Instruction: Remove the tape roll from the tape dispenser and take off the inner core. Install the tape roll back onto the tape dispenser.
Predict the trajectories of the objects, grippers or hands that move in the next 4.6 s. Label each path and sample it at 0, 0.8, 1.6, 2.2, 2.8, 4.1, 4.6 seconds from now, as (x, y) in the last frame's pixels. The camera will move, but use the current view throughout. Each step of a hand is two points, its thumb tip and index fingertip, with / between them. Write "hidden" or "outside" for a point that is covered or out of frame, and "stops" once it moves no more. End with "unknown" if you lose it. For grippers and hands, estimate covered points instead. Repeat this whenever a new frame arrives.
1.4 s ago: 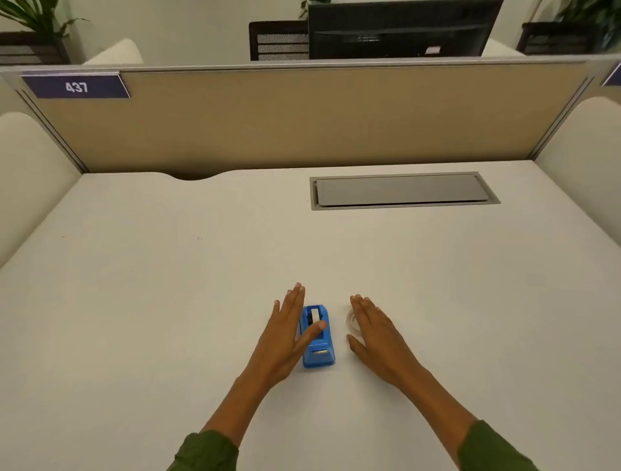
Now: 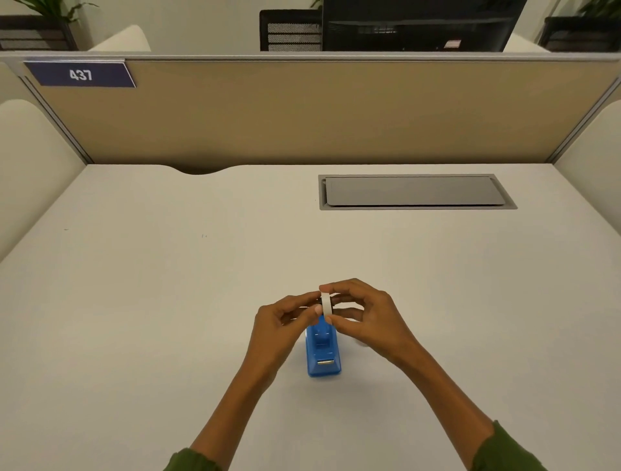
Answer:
small white tape roll: (326, 304) (327, 276) (320, 284) stops
black inner core: hidden (302, 302) (312, 306) (338, 327) (332, 337) (317, 322) (317, 326)
larger clear tape roll: (363, 330) (363, 330) (370, 336) (350, 320) (339, 340) (321, 321) (321, 325)
left hand: (320, 308)/(322, 294) (296, 300)/(296, 293) (313, 313)/(310, 300) (336, 336)/(334, 317) (335, 346)/(332, 329) (319, 329)/(300, 302) (320, 342)/(312, 307)
right hand: (326, 318)/(321, 291) (322, 287)/(324, 258) (355, 342)/(354, 326) (351, 338)/(351, 302) (339, 363)/(338, 320) (317, 333)/(320, 303) (318, 333)/(317, 308)

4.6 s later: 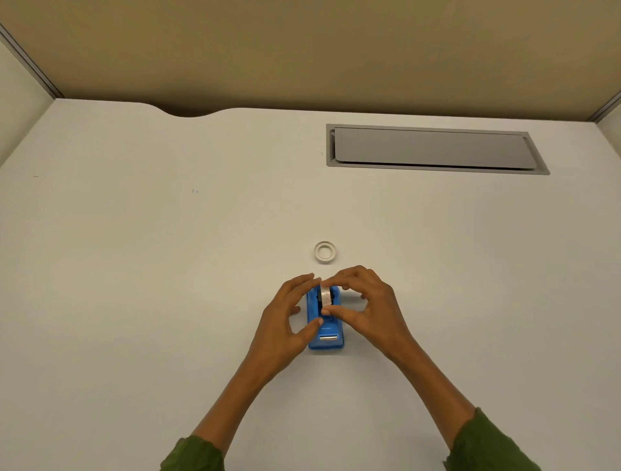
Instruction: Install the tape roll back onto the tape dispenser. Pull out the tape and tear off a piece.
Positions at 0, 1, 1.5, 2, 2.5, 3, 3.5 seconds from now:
left hand: (324, 316)/(317, 279) (328, 312)/(319, 278) (329, 312)/(320, 279) (328, 313)/(320, 277) (333, 347)/(321, 280) stops
right hand: (322, 307)/(322, 280) (327, 297)/(327, 289) (329, 302)/(327, 290) (328, 294)/(329, 291) (333, 310)/(336, 310) (330, 329)/(336, 327) (328, 347)/(335, 331)

